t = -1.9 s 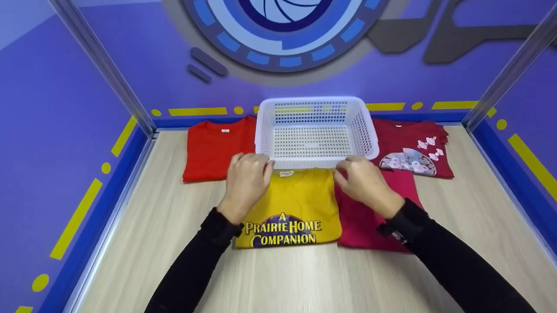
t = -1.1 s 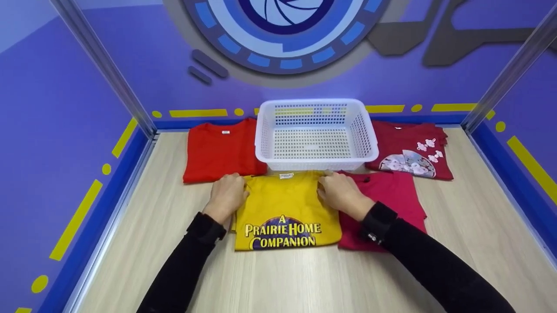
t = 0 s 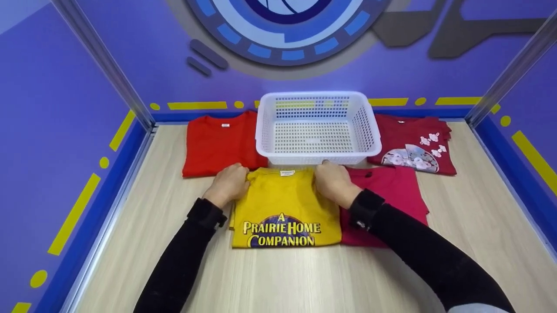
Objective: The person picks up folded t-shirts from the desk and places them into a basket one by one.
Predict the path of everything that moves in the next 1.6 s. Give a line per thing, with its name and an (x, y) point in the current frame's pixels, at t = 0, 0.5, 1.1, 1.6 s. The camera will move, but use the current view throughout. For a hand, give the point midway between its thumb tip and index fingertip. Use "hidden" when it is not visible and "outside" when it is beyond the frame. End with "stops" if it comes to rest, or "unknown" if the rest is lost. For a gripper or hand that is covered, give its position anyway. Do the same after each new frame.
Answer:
yellow printed t-shirt: (285, 208) (282, 199) (296, 152) (318, 139)
left hand: (251, 184) (245, 172) (247, 141) (274, 120)
right hand: (324, 182) (323, 169) (352, 129) (374, 109)

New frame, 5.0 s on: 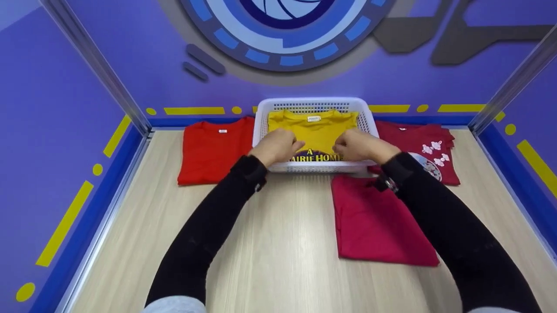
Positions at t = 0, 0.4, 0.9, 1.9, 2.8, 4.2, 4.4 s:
plain crimson-pink t-shirt: (383, 220) (383, 220) (379, 218) (322, 217) (321, 217) (323, 202) (321, 186)
left hand: (301, 153) (340, 196) (345, 208) (292, 210) (285, 188) (285, 177) (281, 167)
right hand: (338, 156) (373, 185) (399, 206) (347, 202) (352, 185) (367, 173) (370, 163)

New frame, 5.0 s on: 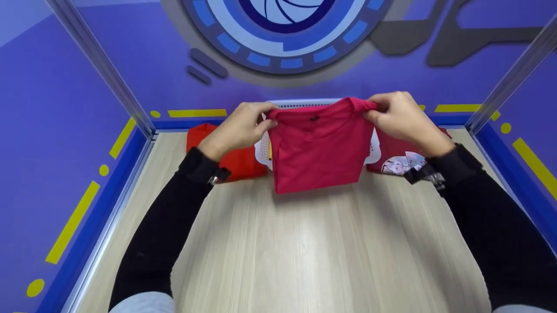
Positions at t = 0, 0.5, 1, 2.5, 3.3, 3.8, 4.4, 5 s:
plain crimson-pink t-shirt: (319, 146) (317, 138) (319, 144) (315, 134) stops
left hand: (283, 125) (285, 112) (285, 125) (285, 118) (304, 148) (304, 163) (321, 173) (295, 194)
right hand: (365, 117) (355, 109) (353, 122) (349, 114) (340, 145) (338, 162) (331, 175) (332, 201)

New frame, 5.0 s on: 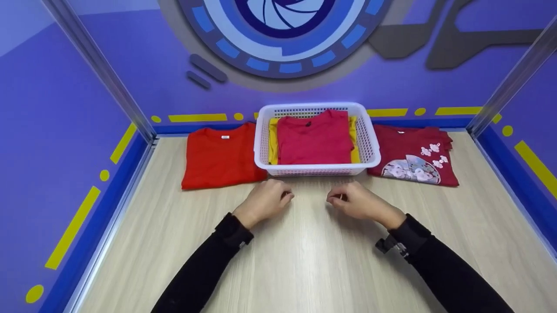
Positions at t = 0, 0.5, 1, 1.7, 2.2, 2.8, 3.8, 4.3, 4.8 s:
plain bright red t-shirt: (221, 156) (221, 156) (222, 156) (221, 165) (218, 185) (220, 204) (225, 213) (226, 217) (247, 223)
left hand: (294, 198) (250, 173) (245, 155) (243, 169) (240, 188) (243, 211) (209, 197) (211, 201) (230, 206)
right hand: (332, 205) (331, 207) (331, 212) (330, 212) (320, 212) (317, 216) (256, 206) (255, 213) (276, 214)

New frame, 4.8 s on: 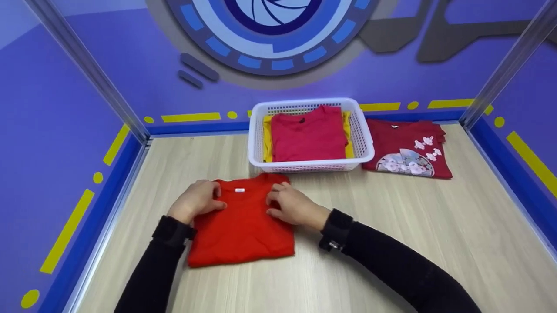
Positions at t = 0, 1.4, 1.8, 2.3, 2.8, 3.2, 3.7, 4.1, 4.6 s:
plain bright red t-shirt: (243, 221) (314, 216) (315, 216) (315, 216) (314, 218) (314, 211) (313, 169) (313, 148) (311, 142)
left hand: (226, 205) (284, 200) (274, 187) (278, 189) (279, 187) (274, 184) (267, 156) (267, 124) (274, 116)
right hand: (272, 212) (342, 203) (354, 180) (347, 181) (350, 179) (358, 177) (365, 150) (364, 115) (350, 109)

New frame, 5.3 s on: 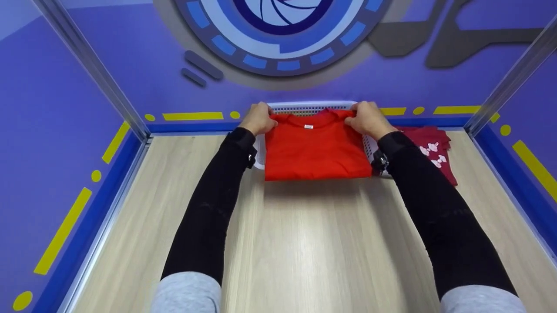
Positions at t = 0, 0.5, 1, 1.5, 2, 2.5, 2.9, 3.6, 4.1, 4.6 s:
dark red floral print t-shirt: (419, 151) (419, 151) (419, 151) (419, 151) (419, 151) (419, 151) (419, 151) (419, 151) (403, 154) (407, 162)
left hand: (278, 123) (276, 125) (276, 116) (292, 125) (304, 164) (295, 167) (309, 164) (307, 210) stops
right hand: (349, 121) (348, 119) (349, 111) (346, 120) (335, 162) (333, 166) (337, 153) (407, 157) (407, 151) (410, 158)

